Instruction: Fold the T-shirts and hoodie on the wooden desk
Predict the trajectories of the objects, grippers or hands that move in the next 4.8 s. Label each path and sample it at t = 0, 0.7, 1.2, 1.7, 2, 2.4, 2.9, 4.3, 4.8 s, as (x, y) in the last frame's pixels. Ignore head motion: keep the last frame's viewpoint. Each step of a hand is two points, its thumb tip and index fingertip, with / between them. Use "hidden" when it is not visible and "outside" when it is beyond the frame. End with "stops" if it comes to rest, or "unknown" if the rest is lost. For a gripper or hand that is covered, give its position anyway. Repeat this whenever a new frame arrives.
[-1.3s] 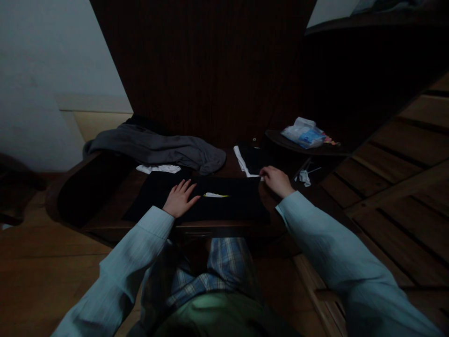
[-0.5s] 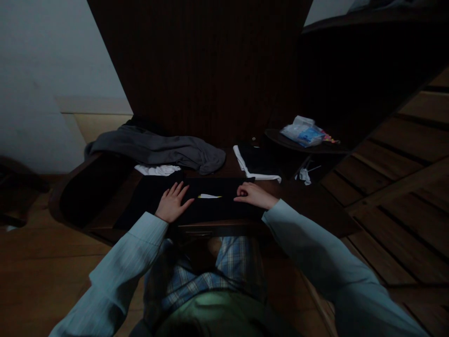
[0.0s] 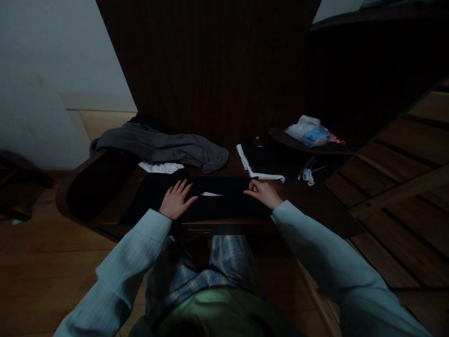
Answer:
black T-shirt with white lettering: (200, 200) (201, 201) (201, 200) (201, 201) (201, 201) (199, 201) (200, 199) (210, 203) (198, 214)
left hand: (196, 197)/(192, 184) (196, 197)/(192, 184) (195, 197)/(192, 184) (190, 195)/(192, 184) (193, 194)/(191, 183) (177, 229)/(176, 199) (179, 232)/(177, 201) (175, 199)/(179, 195) (167, 198)/(166, 200)
right hand: (245, 191)/(251, 191) (269, 212)/(275, 216) (211, 187)/(207, 178) (227, 192)/(228, 182) (238, 192)/(238, 182) (238, 192)/(238, 183) (254, 187)/(261, 181) (238, 161)/(240, 154) (182, 192)/(178, 187)

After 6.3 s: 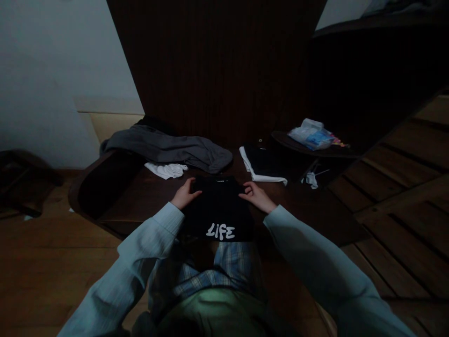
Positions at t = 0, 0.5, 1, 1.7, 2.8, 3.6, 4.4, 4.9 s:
black T-shirt with white lettering: (218, 207) (221, 194) (222, 193) (221, 193) (220, 194) stops
left hand: (200, 191)/(196, 180) (188, 189)/(186, 198) (206, 210)/(204, 204) (200, 205)/(197, 207) (188, 203)/(188, 211) (197, 195)/(194, 189) (193, 189)/(193, 185) (197, 189)/(189, 189)
right hand: (241, 195)/(243, 189) (249, 183)/(251, 191) (248, 205)/(249, 206) (248, 207)/(248, 207) (250, 204)/(256, 214) (246, 193)/(251, 195) (243, 187)/(246, 190) (242, 190)/(246, 188)

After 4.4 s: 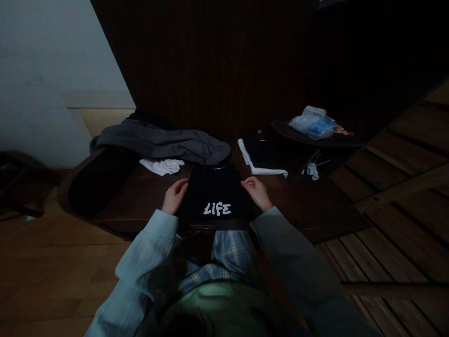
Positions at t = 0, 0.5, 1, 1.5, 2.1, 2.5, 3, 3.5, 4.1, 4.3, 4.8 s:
left hand: (189, 185)/(189, 181) (193, 185)/(185, 185) (194, 173)/(191, 168) (193, 173)/(187, 169) (190, 169)/(193, 169) (190, 172)/(195, 167) (205, 186)/(208, 178) (209, 172)/(207, 172) (203, 170)/(204, 168) (199, 184)/(201, 176) (214, 207)/(213, 193)
right hand: (241, 181)/(244, 184) (240, 184)/(244, 182) (238, 172)/(239, 170) (237, 173)/(242, 170) (239, 170)/(236, 165) (237, 171)/(234, 166) (228, 184)/(223, 172) (222, 193)/(216, 184) (223, 193)/(216, 184) (232, 185)/(228, 174) (221, 206)/(217, 194)

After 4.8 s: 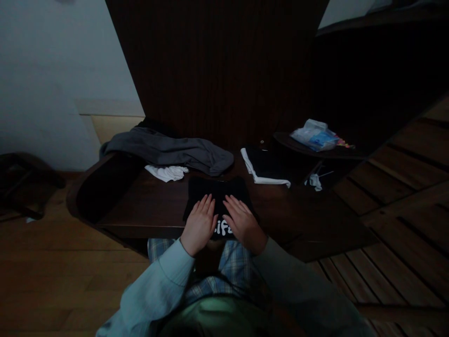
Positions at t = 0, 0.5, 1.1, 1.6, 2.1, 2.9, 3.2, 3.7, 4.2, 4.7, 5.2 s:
left hand: (217, 214)/(217, 200) (212, 209)/(207, 195) (190, 211)/(189, 206) (189, 213)/(191, 215) (187, 210)/(183, 217) (188, 228)/(188, 231) (187, 227)/(184, 230) (183, 223)/(179, 227) (184, 227)/(181, 232) (199, 228)/(198, 223) (215, 218)/(217, 205)
right hand: (224, 214)/(221, 202) (223, 212)/(224, 197) (252, 207)/(252, 205) (256, 215)/(255, 220) (254, 215)/(256, 221) (254, 223)/(256, 227) (255, 222)/(257, 225) (258, 222)/(261, 227) (254, 228)/(256, 232) (256, 223)/(254, 216) (218, 213)/(212, 203)

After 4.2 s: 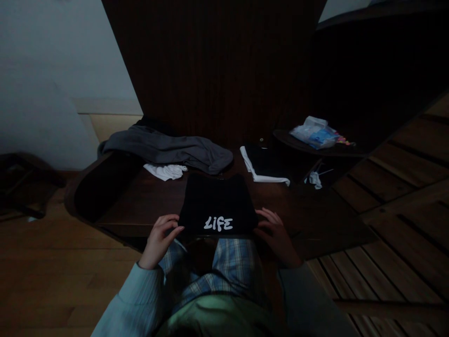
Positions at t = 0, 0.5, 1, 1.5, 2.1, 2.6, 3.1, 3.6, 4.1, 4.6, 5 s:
black T-shirt with white lettering: (217, 204) (220, 205) (218, 202) (218, 205) (219, 206) (220, 206) (223, 213) (267, 169) (273, 162) (266, 165) (268, 164)
left hand: (183, 226)/(179, 231) (197, 228)/(196, 223) (214, 217)/(216, 204) (199, 213)/(198, 201) (198, 214)/(195, 200) (196, 210)/(196, 200) (201, 212)/(203, 199) (244, 174)/(248, 159) (257, 165)/(257, 157) (224, 168)/(224, 159) (207, 162)/(207, 162)
right hand: (253, 227)/(255, 231) (255, 222)/(253, 215) (217, 213)/(211, 203) (228, 218)/(230, 203) (245, 211)/(249, 199) (242, 203)/(243, 194) (244, 205)/(239, 196) (290, 165)/(286, 155) (288, 157)/(285, 149) (275, 162)/(278, 156) (242, 168)/(241, 161)

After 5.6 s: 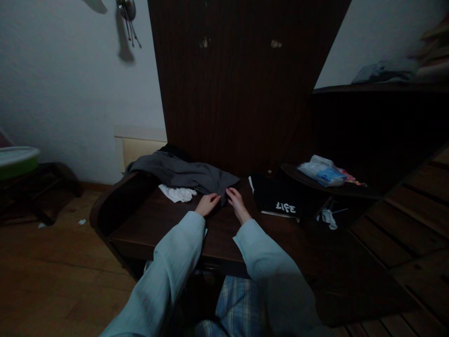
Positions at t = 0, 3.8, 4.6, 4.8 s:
gray hoodie: (184, 174) (220, 214) (226, 263) (224, 261)
left hand: (220, 195)/(217, 201) (203, 203)/(200, 190) (220, 257)/(220, 259) (212, 221)/(218, 221)
right hand: (227, 189)/(227, 190) (249, 196)/(255, 195) (241, 219)/(240, 210) (236, 213)/(233, 202)

